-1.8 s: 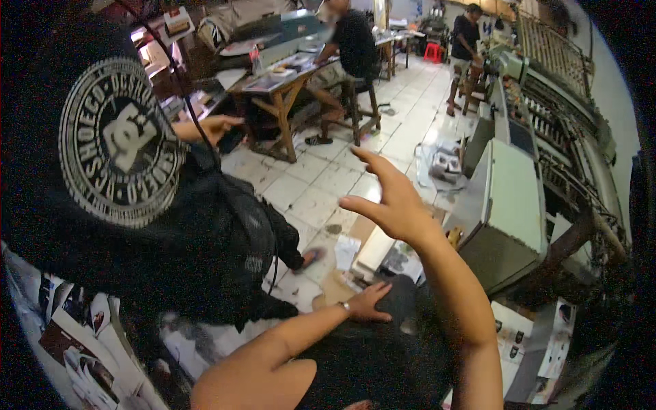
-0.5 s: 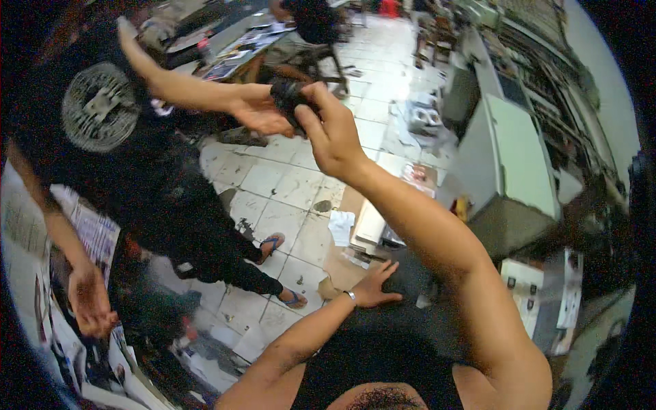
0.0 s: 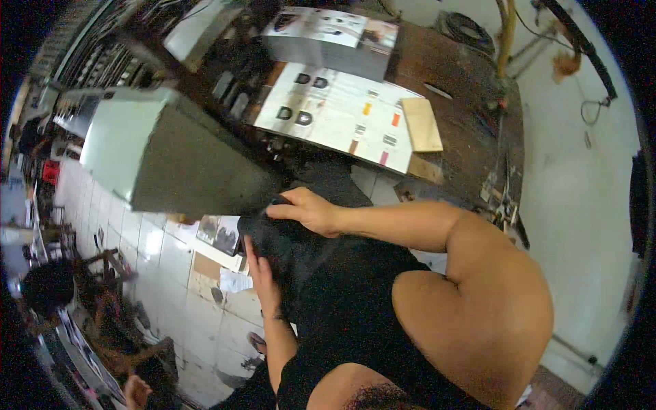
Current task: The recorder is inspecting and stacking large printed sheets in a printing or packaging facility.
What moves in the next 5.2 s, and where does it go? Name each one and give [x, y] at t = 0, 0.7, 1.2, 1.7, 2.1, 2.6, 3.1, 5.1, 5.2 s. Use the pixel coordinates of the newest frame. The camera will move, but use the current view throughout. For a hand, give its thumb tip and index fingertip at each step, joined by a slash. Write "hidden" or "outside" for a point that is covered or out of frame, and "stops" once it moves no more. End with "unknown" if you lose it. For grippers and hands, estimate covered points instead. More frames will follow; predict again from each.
small black case: [279, 204] [350, 162] hidden hidden hidden hidden hidden [460, 165] [460, 165]
light wooden block: [421, 125] [421, 125] [421, 125] [421, 125] [421, 125] [421, 125] [421, 125] [427, 116] [427, 110]
bundle of printed brochure sheets: [218, 234] [218, 234] [218, 234] [218, 234] [218, 234] [218, 234] [204, 218] hidden [142, 251]
left hand: [265, 252]/[250, 233] [331, 157]/[346, 169] [273, 145]/[228, 119] [196, 271]/[186, 273] [241, 239]/[229, 230] [243, 229]/[238, 223] [242, 234]/[234, 229] unknown
right hand: [266, 212]/[265, 218] [349, 178]/[346, 161] [451, 151]/[458, 143] [459, 150]/[471, 145] [248, 145]/[235, 122] [176, 207]/[140, 168] [175, 203]/[140, 172] [415, 118]/[421, 97] [419, 113]/[423, 93]

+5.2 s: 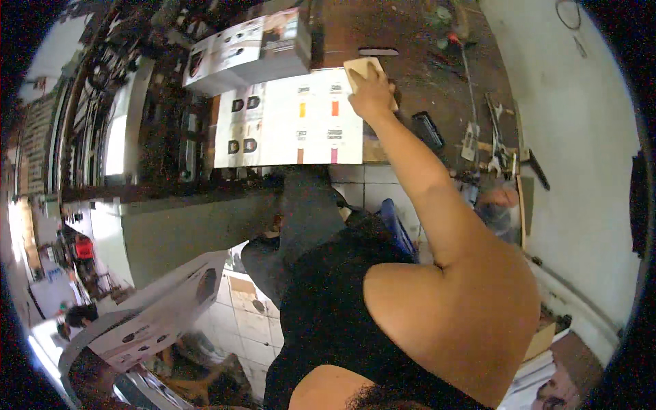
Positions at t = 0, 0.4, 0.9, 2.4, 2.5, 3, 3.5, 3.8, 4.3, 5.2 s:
light wooden block: [370, 82] [424, 65] [414, 66] stops
bundle of printed brochure sheets: [154, 316] [155, 269] [164, 194] [308, 142] [306, 136] [295, 134] [296, 132] [294, 124] [289, 109] [286, 104]
right hand: [359, 92]/[356, 68] [372, 66]/[371, 41] [151, 217]/[92, 181] [370, 85]/[371, 92] [358, 93]/[370, 87] [356, 92]/[358, 93] [340, 88]/[338, 88] [374, 102]/[371, 90] [340, 88]/[344, 77] [354, 88]/[358, 77]

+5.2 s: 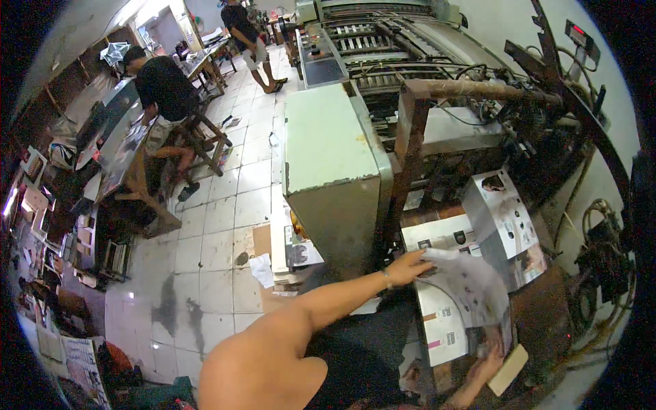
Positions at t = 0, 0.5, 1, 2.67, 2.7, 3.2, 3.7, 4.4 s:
bundle of printed brochure sheets: [474, 294] [463, 298] [448, 306] [455, 310] [456, 310] [456, 307] [442, 306] [436, 312]
left hand: [432, 263]/[433, 253] [424, 265]/[430, 255] [410, 268]/[419, 257] [408, 265]/[409, 255] [408, 265]/[409, 255] [407, 263]/[410, 252] [431, 249]/[430, 245] [398, 261]/[395, 267]
right hand: [490, 342]/[497, 338] [490, 342]/[502, 331] [479, 345]/[490, 340] [479, 354]/[491, 354] [479, 354]/[490, 353] [481, 354]/[492, 353] [465, 360]/[466, 359] [459, 361]/[459, 359]

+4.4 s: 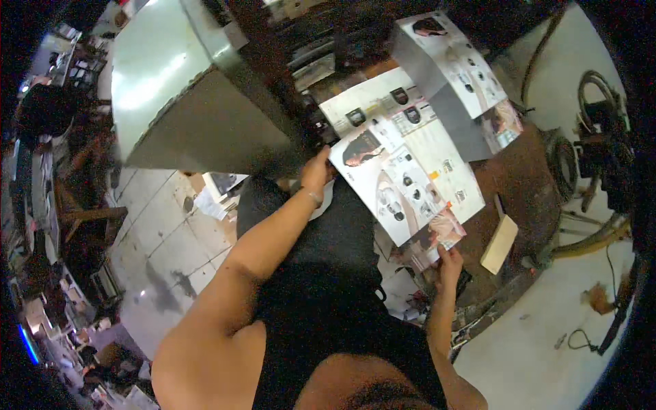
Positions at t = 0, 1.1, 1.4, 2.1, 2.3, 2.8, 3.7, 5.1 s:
light wooden block: [499, 244] [499, 244] hidden hidden hidden hidden hidden [498, 151]
bundle of printed brochure sheets: [397, 193] [481, 96] [476, 77] [470, 77] [470, 74] [471, 79] [474, 81] [468, 78]
left hand: [329, 145]/[330, 152] [406, 23]/[411, 30] [408, 11]/[409, 17] [407, 11]/[406, 23] [419, 19]/[409, 23] [442, 27]/[448, 33] [439, 18]/[445, 22] [442, 41]/[429, 16]
right hand: [442, 243]/[441, 239] [535, 183]/[534, 170] [525, 142]/[522, 136] [518, 136]/[513, 134] [516, 135]/[511, 134] [516, 135]/[511, 133] [517, 132]/[512, 131] [513, 152]/[507, 144]

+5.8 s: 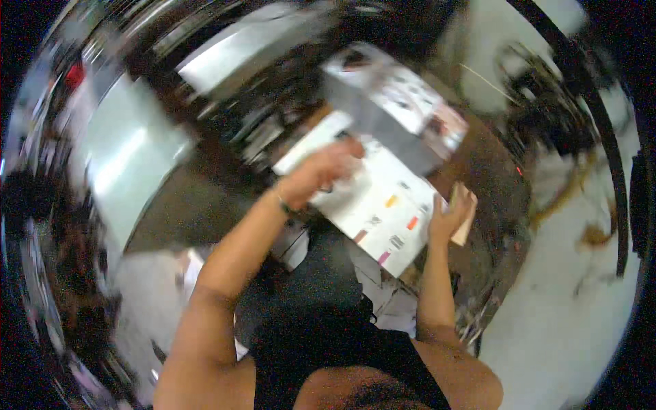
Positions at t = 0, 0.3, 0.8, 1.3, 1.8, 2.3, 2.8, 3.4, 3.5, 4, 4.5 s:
bundle of printed brochure sheets: hidden [195, 221] [195, 221] [194, 217] [177, 213] [75, 268] [79, 294] [132, 260] [197, 262] [396, 291] [401, 225]
left hand: [345, 150]/[356, 146] [230, 279]/[239, 276] [220, 248]/[212, 236] [216, 244]/[209, 236] [180, 235]/[174, 231] [46, 304]/[39, 299] unknown
right hand: [437, 194]/[462, 184] [266, 203]/[259, 161] [126, 255]/[117, 184] [128, 259]/[121, 176] [136, 258]/[113, 195] [132, 249]/[107, 197] [80, 266]/[75, 211] unknown

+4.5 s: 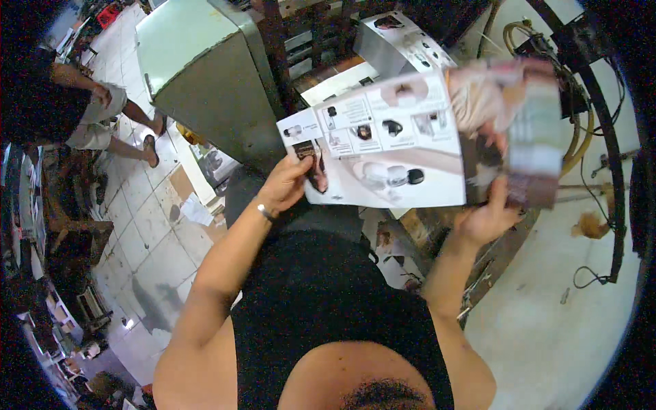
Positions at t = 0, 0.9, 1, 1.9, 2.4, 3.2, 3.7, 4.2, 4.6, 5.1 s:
bundle of printed brochure sheets: [415, 141] [381, 169] [383, 170] [379, 164] [380, 167] [386, 161] [399, 145] [399, 138] [395, 148] [390, 156]
left hand: [312, 154]/[322, 155] [337, 153]/[331, 147] [349, 167]/[350, 157] [328, 143]/[325, 144] [329, 136]/[330, 135] [341, 138]/[345, 136] [340, 122]/[344, 101] [341, 123]/[344, 108] [339, 123]/[343, 106] [334, 129]/[335, 111]
right hand: [502, 171]/[514, 159] [425, 183]/[432, 193] [409, 183]/[415, 191] [435, 190]/[439, 189] [433, 184]/[434, 186] [439, 185]/[437, 188] [451, 188]/[458, 176] [456, 186]/[459, 173] [448, 186]/[456, 174] [439, 194]/[448, 180]

